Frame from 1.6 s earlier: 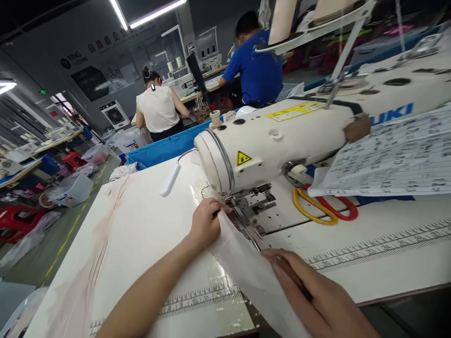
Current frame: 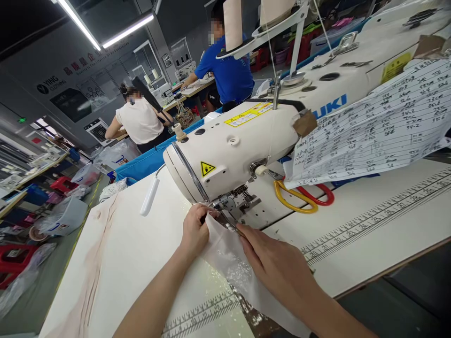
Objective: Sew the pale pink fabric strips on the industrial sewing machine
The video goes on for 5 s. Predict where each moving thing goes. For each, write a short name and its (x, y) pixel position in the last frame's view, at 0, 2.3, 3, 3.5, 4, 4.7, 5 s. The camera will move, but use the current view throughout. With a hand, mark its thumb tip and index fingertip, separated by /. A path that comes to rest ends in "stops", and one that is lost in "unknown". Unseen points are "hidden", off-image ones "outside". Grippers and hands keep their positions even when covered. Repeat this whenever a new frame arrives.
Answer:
wooden-handled awl: (236, 229) hidden hidden (277, 284) (266, 273) (250, 259) (253, 263)
sheer pale pink fabric piece: (238, 268) (257, 294) (258, 291) (257, 287) (254, 286) (239, 271) (241, 269)
left hand: (212, 214)/(217, 218) (222, 237)/(228, 221) (223, 240)/(225, 219) (229, 249)/(229, 222) (233, 255)/(231, 225) (217, 237)/(221, 216) (232, 247)/(231, 224)

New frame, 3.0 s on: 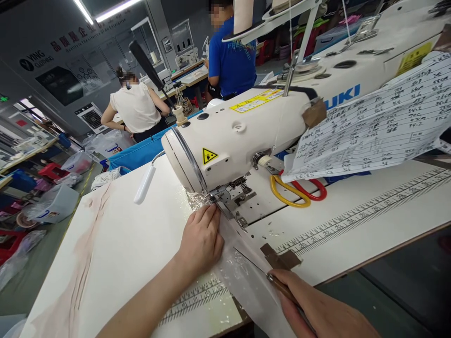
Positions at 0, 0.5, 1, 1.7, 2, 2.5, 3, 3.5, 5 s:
wooden-handled awl: hidden (268, 271) (258, 261) (243, 247) (246, 251) (276, 250) (277, 250) (276, 250) hidden
sheer pale pink fabric piece: (248, 277) (248, 274) (245, 273) (231, 259) (234, 257) (228, 237) (207, 210) (202, 206) (188, 189)
left hand: (217, 229)/(220, 209) (223, 238)/(223, 213) (226, 244)/(226, 215) (211, 227)/(216, 207) (225, 236)/(225, 214) (231, 238)/(226, 216) (229, 240)/(227, 216) (229, 241)/(227, 217) (216, 225)/(218, 209)

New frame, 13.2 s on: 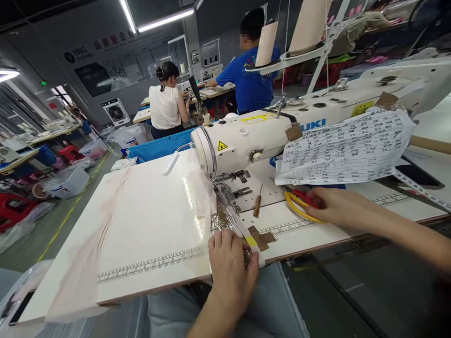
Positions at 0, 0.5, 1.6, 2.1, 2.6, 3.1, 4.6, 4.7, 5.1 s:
scissors with red and yellow handles: (302, 202) (320, 263) (314, 201) stops
sheer pale pink fabric piece: (197, 192) (197, 192) (199, 187) (198, 175) (198, 176) (181, 191) (180, 242) stops
pale pink elastic strip with yellow tape: (245, 233) (241, 234) (247, 231) (240, 206) (222, 201) (173, 215) (196, 267) stops
long pale pink elastic strip: (211, 221) (249, 268) (225, 242) (225, 242) (225, 242) hidden (312, 259) (289, 260) (231, 227)
left hand: (249, 250)/(248, 251) (241, 240)/(245, 257) (214, 201)/(205, 197) (206, 187)/(205, 188) (200, 192)/(200, 193) (168, 198)/(169, 199) (237, 256)/(234, 235) (233, 239)/(235, 237) (207, 189)/(205, 193)
right hand: (305, 207)/(308, 207) (293, 255)/(312, 259) unknown

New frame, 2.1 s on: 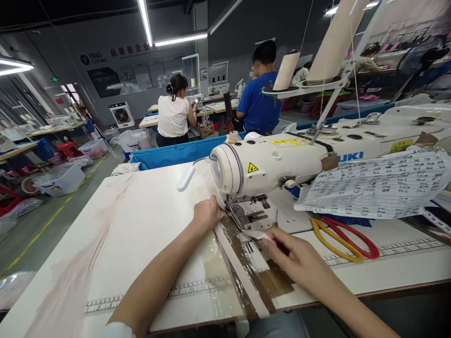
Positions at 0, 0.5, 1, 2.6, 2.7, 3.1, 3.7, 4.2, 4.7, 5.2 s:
sheer pale pink fabric piece: (206, 191) (206, 192) (187, 206) (186, 270) stops
pale pink elastic strip with yellow tape: (258, 235) (238, 226) (179, 235) (205, 300) stops
long pale pink elastic strip: (242, 272) (242, 272) hidden (373, 328) (333, 319) (246, 258) (227, 253) (229, 255) (235, 260) (235, 261)
left hand: (216, 206)/(214, 206) (209, 211)/(209, 211) (174, 214)/(175, 215) outside/(280, 288) (287, 300)/(277, 289) (229, 215)/(221, 216) (201, 208)/(201, 211) (201, 209)/(201, 211) (200, 210)/(201, 211) (196, 206)/(196, 207)
right hand: (262, 237)/(265, 250) (239, 227)/(238, 235) (181, 251)/(179, 255) unknown

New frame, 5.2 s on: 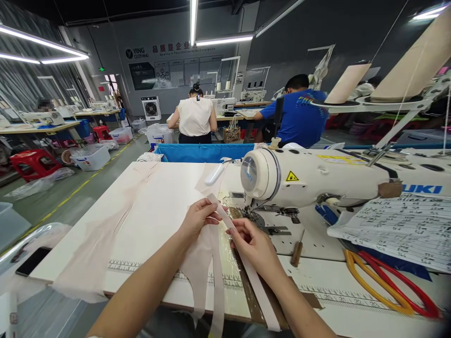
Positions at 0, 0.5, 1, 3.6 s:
long pale pink elastic strip: (248, 268) (259, 279) (259, 278) (243, 267)
left hand: (221, 203)/(219, 205) (238, 246)/(243, 248) (230, 245)/(239, 247) (217, 208)/(215, 210)
right hand: (231, 227)/(230, 228) (249, 225)/(241, 220) (252, 222)/(244, 217) (250, 214)/(246, 209)

